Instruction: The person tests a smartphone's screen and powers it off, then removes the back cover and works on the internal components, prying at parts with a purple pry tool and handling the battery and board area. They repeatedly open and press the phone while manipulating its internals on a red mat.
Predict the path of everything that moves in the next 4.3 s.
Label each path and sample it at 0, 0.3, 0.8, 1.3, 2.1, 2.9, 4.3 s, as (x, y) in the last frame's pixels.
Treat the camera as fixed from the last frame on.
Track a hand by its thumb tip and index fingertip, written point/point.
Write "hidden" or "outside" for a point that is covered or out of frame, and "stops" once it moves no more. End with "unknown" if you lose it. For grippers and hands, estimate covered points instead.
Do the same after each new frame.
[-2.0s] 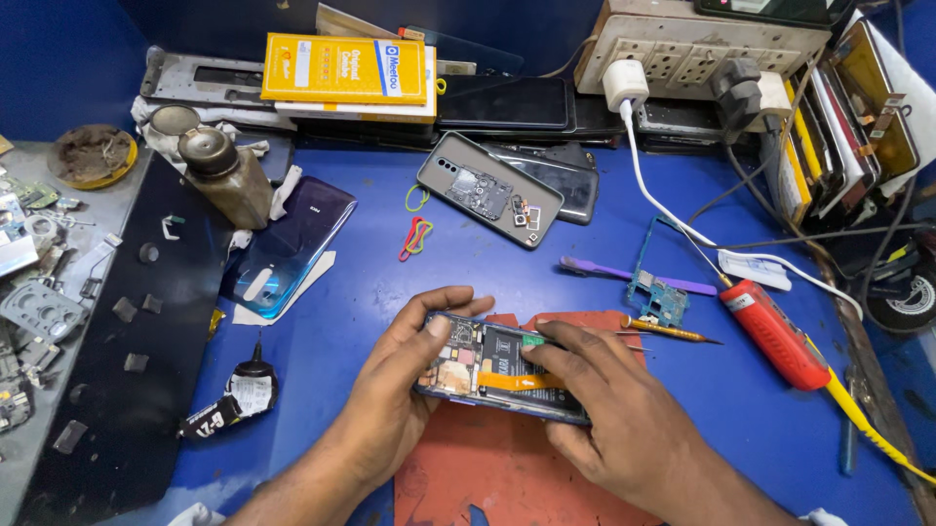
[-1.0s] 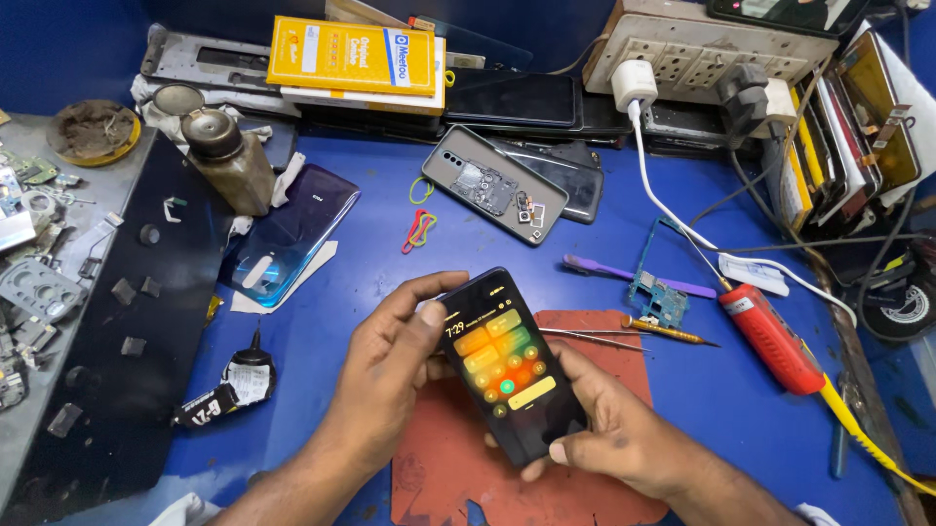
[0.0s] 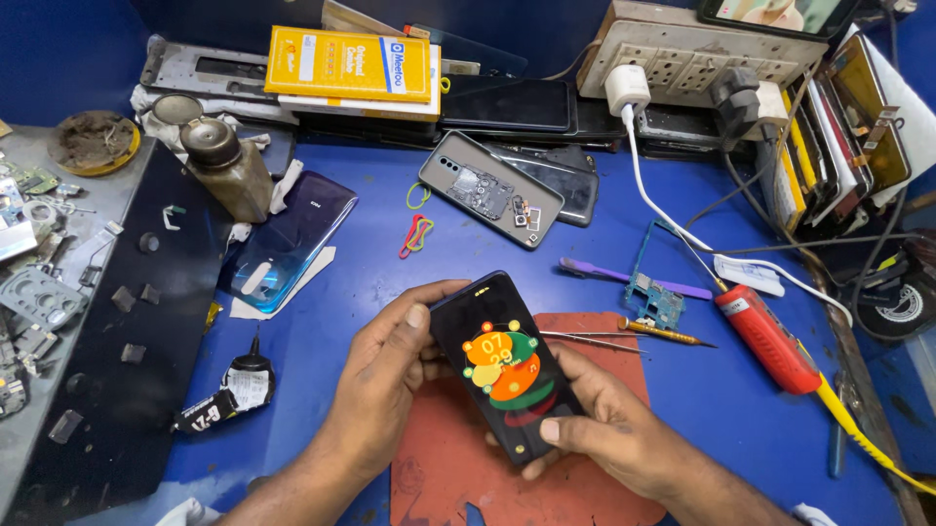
smartphone with open back: (505, 367) (505, 365) (506, 365) (505, 364) (504, 364) (521, 369) (524, 376)
left hand: (416, 305)/(466, 290) (416, 306)/(465, 285) (426, 321)/(468, 281) (426, 319)/(463, 277) (424, 319)/(464, 279) (456, 339)/(473, 295) (483, 381)/(490, 308)
right hand: (542, 425)/(510, 355) (552, 447)/(513, 355) (544, 398)/(516, 348) (551, 449)/(511, 353) (555, 433)/(513, 354) (592, 421)/(522, 367) (541, 445)/(547, 316)

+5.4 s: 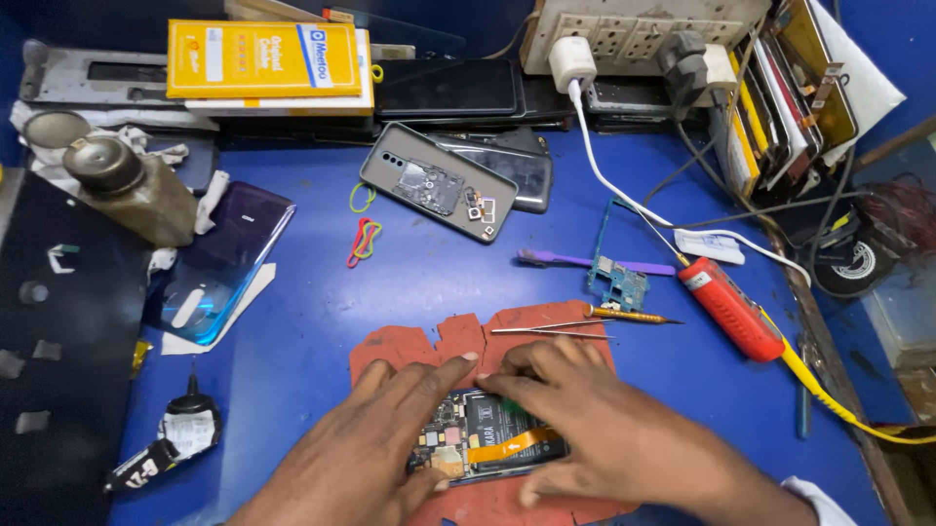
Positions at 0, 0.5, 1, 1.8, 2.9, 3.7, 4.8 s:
purple pry tool: (597, 263) (588, 221) (553, 392) (533, 404) (536, 395) (588, 370) (542, 355)
left hand: (430, 488)/(453, 356) (427, 497)/(431, 387) (427, 495)/(421, 404) stops
right hand: (521, 498)/(489, 381) (562, 227)/(557, 206) (519, 424)/(494, 403) (495, 439)/(471, 414) (493, 436)/(470, 410) (551, 407)/(537, 388) (532, 390)/(496, 386)

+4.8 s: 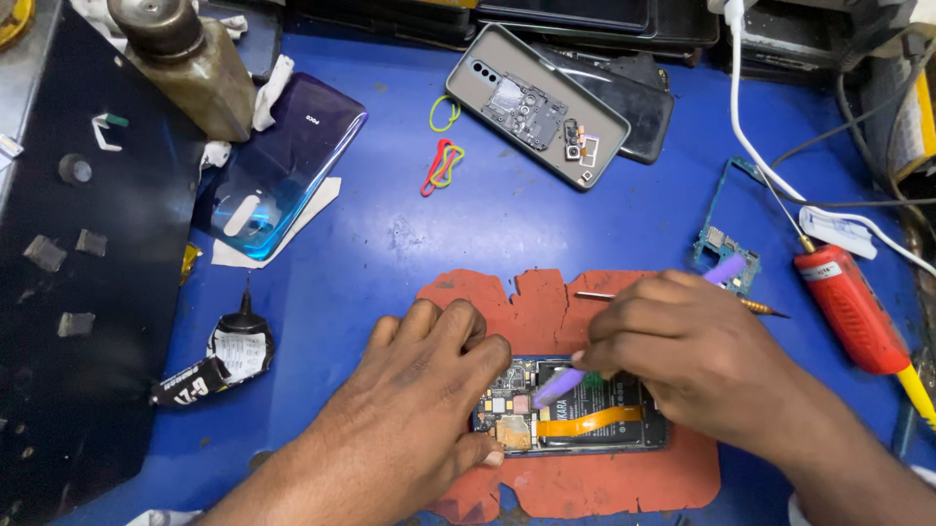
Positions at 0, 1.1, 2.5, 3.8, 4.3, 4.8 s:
purple pry tool: (638, 332) (557, 305) (637, 374) (619, 388) (736, 339) (705, 326)
left hand: (497, 459)/(496, 371) (496, 460)/(491, 376) (493, 463)/(497, 369) (491, 461)/(494, 375) (485, 466)/(490, 369) (468, 478)/(470, 365)
right hand: (625, 370)/(589, 361) (547, 376)/(540, 369) (603, 418)/(559, 386) (574, 438)/(534, 392) (689, 358)/(654, 323) (598, 461)/(585, 364)

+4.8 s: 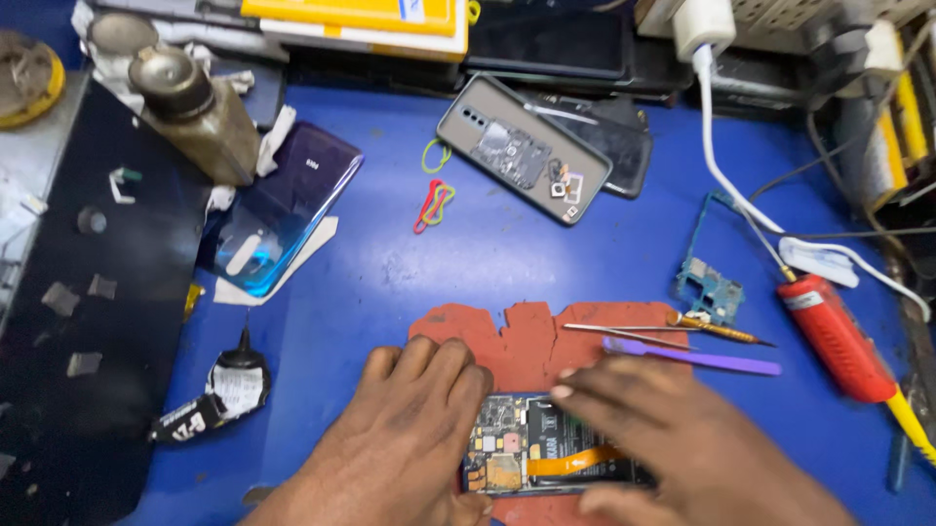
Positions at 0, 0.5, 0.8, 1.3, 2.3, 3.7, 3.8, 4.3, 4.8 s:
smartphone with open back: (556, 443) (583, 435) (584, 427) (574, 423) (547, 440) (552, 430) stops
left hand: (461, 515)/(462, 398) (493, 464)/(501, 378) (550, 420)/(572, 376) (499, 448)/(505, 357) (496, 417)/(508, 406) (420, 336)/(438, 332) (425, 335)/(440, 332) (439, 337)/(439, 338) (457, 355)/(457, 346)
right hand: (589, 496)/(573, 397) (634, 459)/(614, 386) (626, 430)/(623, 390) (624, 450)/(597, 386) (573, 487)/(558, 410) (578, 493)/(570, 410) (579, 493)/(572, 408) (588, 497)/(570, 403) (591, 481)/(569, 404)

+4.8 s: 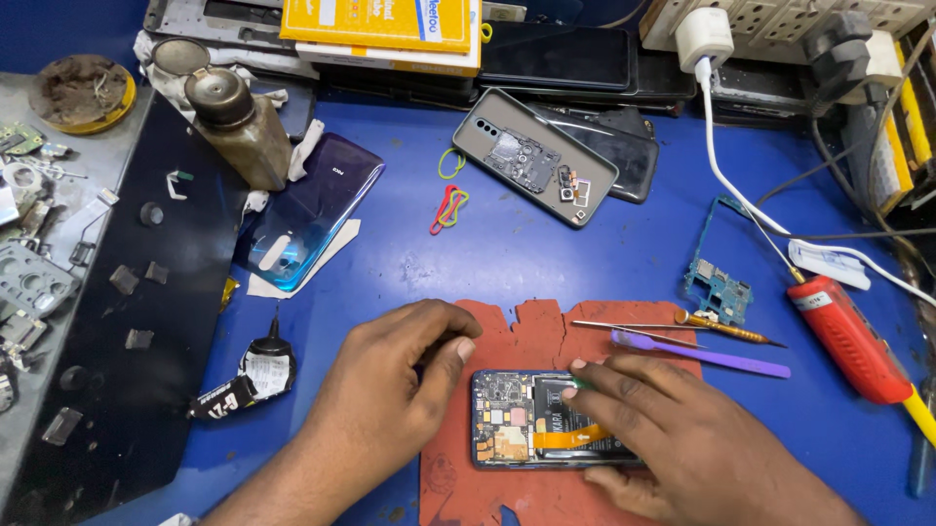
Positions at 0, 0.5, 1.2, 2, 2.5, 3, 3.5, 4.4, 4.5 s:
smartphone with open back: (562, 419) (554, 377) (553, 402) (552, 401) (565, 396) (549, 411) stops
left hand: (467, 341)/(468, 333) (480, 347)/(504, 338) (481, 350)/(503, 348) (477, 345)/(500, 334) (500, 378)/(510, 352) (523, 412)/(515, 393) stops
right hand: (598, 473)/(576, 396) (606, 400)/(600, 356) (599, 422)/(579, 366) (599, 422)/(583, 356) (608, 426)/(606, 358) (588, 440)/(578, 394) (588, 440)/(572, 387) stops

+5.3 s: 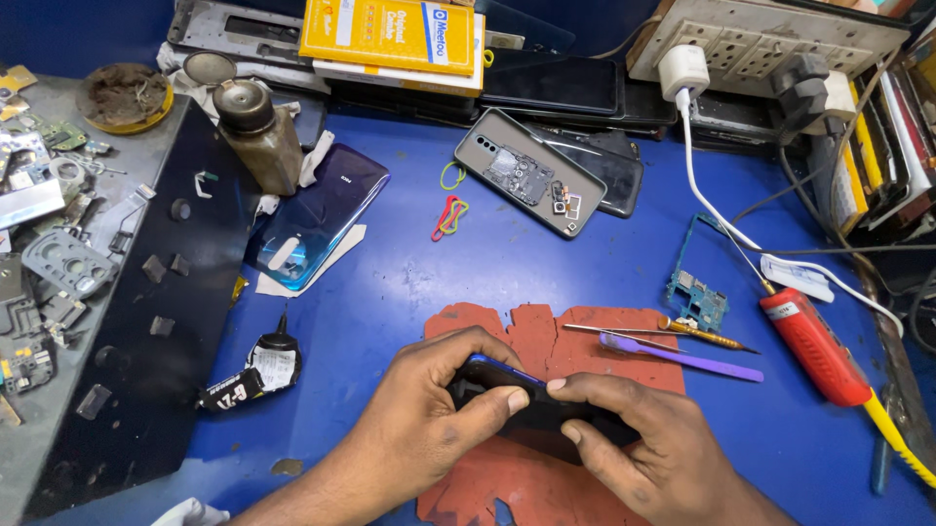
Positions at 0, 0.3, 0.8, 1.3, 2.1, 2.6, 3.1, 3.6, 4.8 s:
left hand: (520, 399)/(516, 389) (519, 401)/(515, 390) (515, 397)/(513, 388) (515, 399)/(514, 387) (517, 398)/(511, 390) (516, 398)/(513, 389) (512, 383)/(516, 371) (489, 347)/(507, 372) (470, 331)/(508, 366)
right hand: (576, 433)/(566, 388) (579, 437)/(561, 389) (579, 434)/(567, 379) (579, 437)/(564, 382) (572, 440)/(557, 385) (574, 440)/(559, 383) (579, 433)/(567, 362) (567, 419)/(562, 346) (594, 393)/(567, 376)

